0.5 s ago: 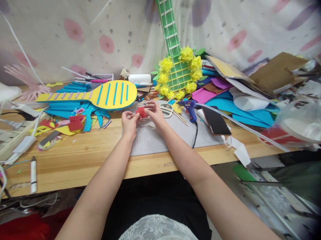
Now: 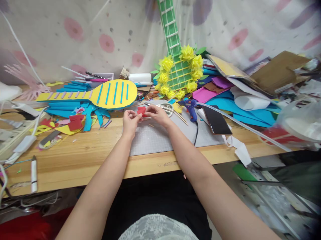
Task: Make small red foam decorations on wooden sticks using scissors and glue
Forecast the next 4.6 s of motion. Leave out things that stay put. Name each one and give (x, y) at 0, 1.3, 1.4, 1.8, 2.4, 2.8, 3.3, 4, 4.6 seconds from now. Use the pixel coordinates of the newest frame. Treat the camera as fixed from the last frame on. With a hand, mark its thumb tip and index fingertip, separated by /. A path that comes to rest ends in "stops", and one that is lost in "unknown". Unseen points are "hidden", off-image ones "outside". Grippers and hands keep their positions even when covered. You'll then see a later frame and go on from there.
small red foam piece: (141, 110) (135, 107) (134, 107) (133, 107) (134, 107) (134, 107) (136, 108) (139, 107) (141, 111)
white-handled scissors: (165, 108) (159, 107) (158, 109) (153, 117) (150, 117) (151, 116) (153, 116) (152, 114) (160, 107)
left hand: (142, 114)/(134, 113) (133, 109)/(125, 112) (134, 109)/(126, 112) (135, 109)/(127, 111) (136, 110)/(129, 111) (136, 111)/(129, 112) (138, 110)/(131, 111) (143, 112)/(136, 112) (141, 111)/(133, 113)
right hand: (144, 114)/(146, 114) (156, 110)/(161, 107) unknown

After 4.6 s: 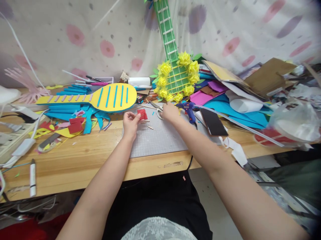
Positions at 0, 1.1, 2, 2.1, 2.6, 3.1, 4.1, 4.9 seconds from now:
left hand: (141, 113)/(133, 115) (139, 113)/(131, 115) (143, 115)/(133, 113) (143, 115)/(134, 113) (142, 113)/(133, 112) (141, 113)/(135, 109) (144, 118)/(140, 113) (145, 118)/(141, 114)
right hand: (160, 112)/(162, 108) (142, 114)/(140, 114) (145, 115)/(145, 116) (145, 115)/(145, 116) (144, 115)/(145, 115) (145, 112)/(146, 113) (146, 120)/(147, 108) (145, 115)/(152, 109)

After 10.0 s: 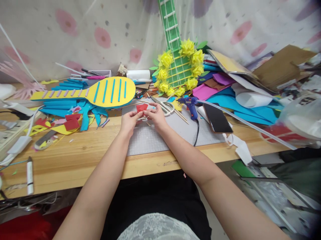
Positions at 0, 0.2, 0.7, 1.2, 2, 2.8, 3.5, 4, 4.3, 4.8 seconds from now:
small red foam piece: (142, 107) (141, 107) (140, 107) (142, 107) (141, 108) (135, 105) stops
white-handled scissors: (165, 107) (165, 107) (165, 107) (165, 107) (165, 107) (161, 107) (150, 118) stops
left hand: (144, 111)/(141, 113) (142, 110)/(140, 111) (142, 110)/(137, 113) (143, 110)/(141, 110) (142, 112)/(141, 111) (134, 109)/(133, 109) (133, 109)/(134, 108) (135, 110)/(135, 110) stops
right hand: (143, 111)/(149, 105) (141, 114)/(147, 106) (140, 115)/(146, 105) (141, 113)/(149, 107) (146, 107)/(152, 103) (163, 112)/(167, 111) (149, 124)/(153, 123) (150, 122)/(156, 123) stops

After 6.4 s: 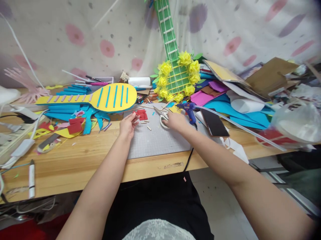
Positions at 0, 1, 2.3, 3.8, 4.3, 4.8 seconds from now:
white-handled scissors: (162, 117) (167, 123) stops
blue hot glue gun: (188, 109) (191, 105) (157, 107) (154, 106) (153, 105) (161, 102)
right hand: (162, 121)/(167, 118) (188, 109)/(187, 111) (153, 112)/(160, 118) (151, 110)/(157, 114) (150, 109)/(156, 113) (158, 104)/(160, 113)

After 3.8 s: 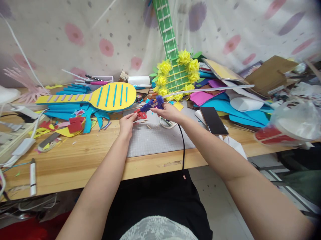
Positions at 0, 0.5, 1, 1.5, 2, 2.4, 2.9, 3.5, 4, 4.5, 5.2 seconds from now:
blue hot glue gun: (153, 105) (152, 103) (159, 100) (158, 104) (157, 104) (182, 97) (187, 106) stops
right hand: (151, 109)/(156, 113) (150, 108)/(155, 112) (157, 103)/(160, 112) (156, 109)/(159, 114) (155, 109)/(158, 114) (177, 100)/(178, 104) (182, 109)/(185, 109) (175, 123)/(181, 121) (136, 115)/(140, 109) (138, 113)/(143, 109) (139, 114)/(141, 110)

